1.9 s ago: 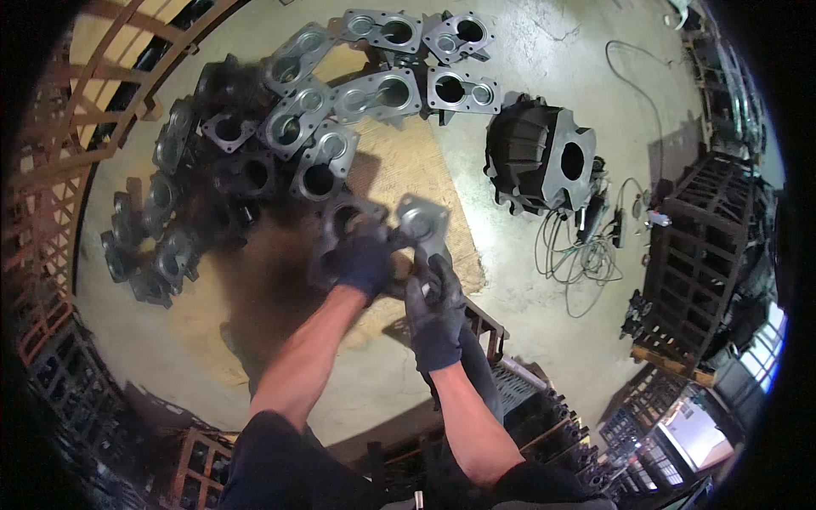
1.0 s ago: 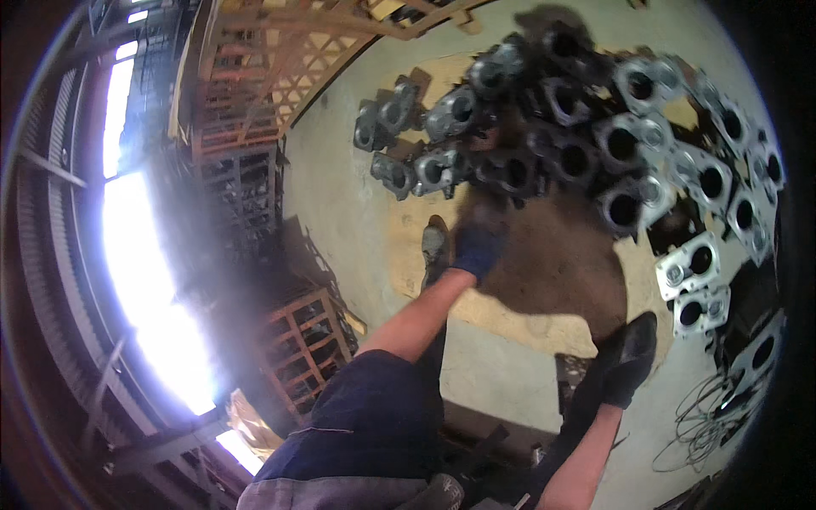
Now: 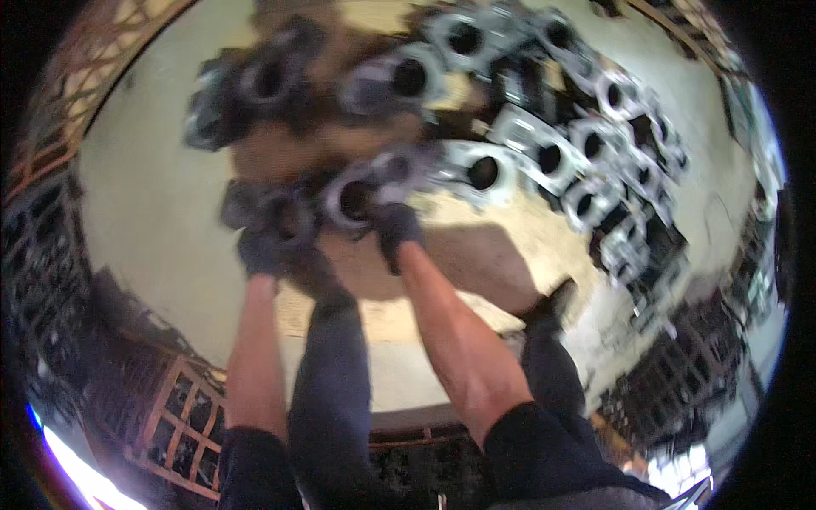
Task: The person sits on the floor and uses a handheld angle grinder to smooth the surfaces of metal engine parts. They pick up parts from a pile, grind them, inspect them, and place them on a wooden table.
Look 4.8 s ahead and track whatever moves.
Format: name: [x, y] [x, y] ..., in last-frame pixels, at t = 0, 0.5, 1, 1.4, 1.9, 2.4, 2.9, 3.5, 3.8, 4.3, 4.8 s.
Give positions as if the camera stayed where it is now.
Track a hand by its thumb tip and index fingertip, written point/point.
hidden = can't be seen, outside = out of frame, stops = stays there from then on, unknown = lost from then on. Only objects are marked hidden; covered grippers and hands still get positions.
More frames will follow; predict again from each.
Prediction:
grey metal flanged casting: [268, 213] [450, 297] [559, 260] [571, 260] stops
grey metal flanged casting: [376, 185] [540, 310] [594, 294] stops
grey metal flanged casting: [212, 102] [212, 102] [212, 102] [212, 102] [215, 109] [217, 107] [288, 162] [576, 340] [642, 339] [644, 346] [533, 364]
grey metal flanged casting: [278, 64] [278, 64] [278, 64] [278, 64] [278, 64] [287, 79] [348, 204] [634, 377] [652, 386] [670, 369] [602, 346]
left hand: [295, 230]/[275, 212] [454, 293]/[435, 277] [564, 275]/[550, 252] [492, 259]/[476, 243] [261, 97]/[232, 91] [257, 95]/[234, 95] [319, 152]/[315, 153] [597, 358]/[601, 318] [635, 369]/[651, 321] [647, 359]/[664, 334] [568, 350]/[554, 336]
right hand: [368, 210]/[373, 214] [505, 326]/[508, 323] [566, 292]/[558, 284] [548, 287]/[545, 285] [468, 278]/[469, 268] [444, 298]/[447, 290] [456, 338]/[456, 330] [610, 394]/[607, 387] [582, 454]/[577, 453] [544, 461]/[545, 452] [652, 386]/[653, 381]

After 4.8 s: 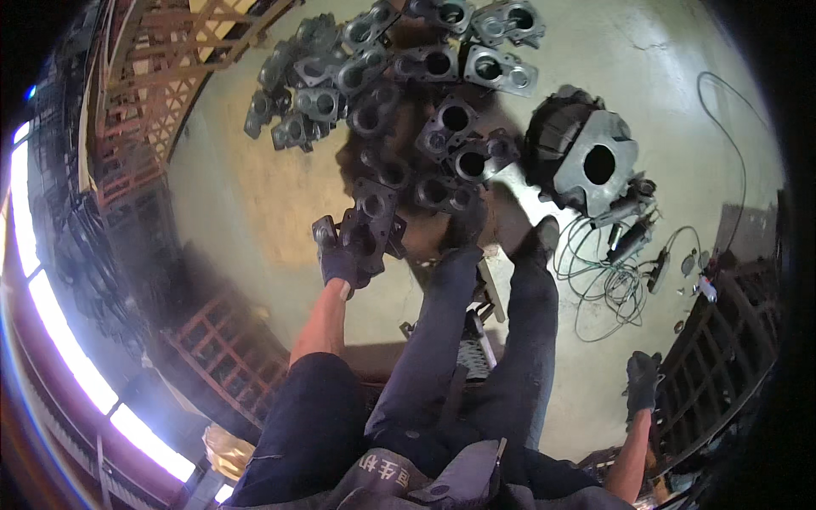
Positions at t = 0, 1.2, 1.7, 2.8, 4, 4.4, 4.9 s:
grey metal flanged casting: [328, 242] [364, 237] [404, 242] stops
grey metal flanged casting: [369, 223] [383, 202] [381, 191] [565, 234] [601, 175] [606, 173] [611, 181]
left hand: [358, 233]/[347, 221] [398, 214]/[372, 215] [405, 205]/[389, 194] [562, 218]/[561, 217] [606, 152]/[598, 146] [622, 151]/[612, 145] [627, 157]/[630, 146]
right hand: [632, 361]/[636, 353] [613, 246]/[615, 239] [596, 298]/[599, 293] [575, 257]/[580, 240] [628, 206]/[612, 193] [629, 219]/[627, 222] [619, 207]/[616, 210]

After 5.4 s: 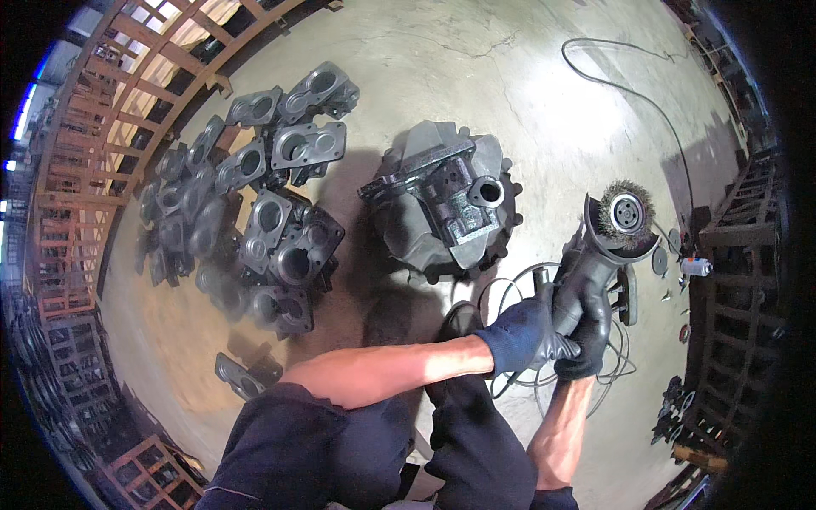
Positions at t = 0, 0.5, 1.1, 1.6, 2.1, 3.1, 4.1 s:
angle grinder with wire brush: [599, 261] [597, 251] [582, 246] [580, 248] [561, 242] [543, 237] [540, 223]
left hand: [572, 347]/[548, 292] [585, 349]/[581, 313] [581, 338]/[592, 323] [585, 363]/[593, 340] [599, 345]/[603, 328] [596, 331]/[602, 291] [600, 331]/[602, 288]
right hand: [594, 285]/[579, 266] [612, 270]/[594, 251] [584, 268]/[591, 263] [574, 274]/[578, 253] [556, 288]/[573, 250] [546, 272]/[562, 237] [551, 267]/[562, 229]

